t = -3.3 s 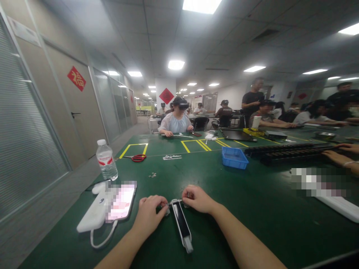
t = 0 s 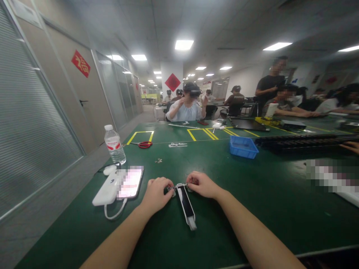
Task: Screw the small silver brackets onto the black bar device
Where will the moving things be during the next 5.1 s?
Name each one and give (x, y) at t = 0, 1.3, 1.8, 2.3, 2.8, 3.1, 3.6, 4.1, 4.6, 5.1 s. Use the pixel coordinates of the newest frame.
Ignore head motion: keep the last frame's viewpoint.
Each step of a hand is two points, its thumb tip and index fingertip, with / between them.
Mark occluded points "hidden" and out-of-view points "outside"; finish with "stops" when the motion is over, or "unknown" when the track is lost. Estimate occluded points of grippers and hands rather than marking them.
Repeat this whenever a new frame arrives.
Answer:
black bar device with white frame and silver brackets: (186, 205) (186, 204) (195, 202) (194, 201) (203, 192) (254, 187) (325, 187) (325, 188) (329, 188) (329, 188)
left hand: (172, 190)/(173, 189) (173, 189)/(175, 188) (177, 192)/(178, 192) (172, 195)/(180, 194) (172, 191)/(178, 190) (173, 193)/(178, 193) stops
right hand: (189, 186)/(188, 185) (190, 186)/(188, 186) (191, 185)/(187, 185) (179, 200)/(183, 181) (194, 192)/(195, 181) (231, 183)/(233, 176) (290, 181)/(293, 181) (289, 181)/(285, 179) (285, 179)/(282, 179) (285, 178)/(284, 178)

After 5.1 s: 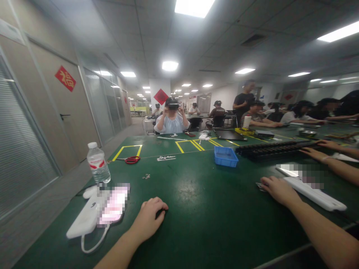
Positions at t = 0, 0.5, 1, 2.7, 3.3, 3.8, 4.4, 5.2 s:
black bar device with white frame and silver brackets: (270, 191) (270, 191) (270, 191) (270, 191) (270, 191) (270, 191) (270, 191) (279, 194)
right hand: (263, 185)/(262, 185) (262, 184)/(260, 183) (262, 184)/(261, 182) (280, 181)/(282, 182) (272, 181)/(276, 190) (273, 183)/(276, 188) (273, 183)/(276, 190) (274, 193)/(277, 194)

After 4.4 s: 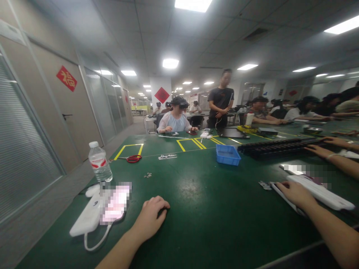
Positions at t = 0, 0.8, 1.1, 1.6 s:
black bar device with white frame and silver brackets: (285, 197) (284, 194) (280, 186) (280, 182)
right hand: (277, 181)/(279, 188) (278, 192)/(281, 192) (274, 186)/(278, 184) (278, 183)/(281, 178)

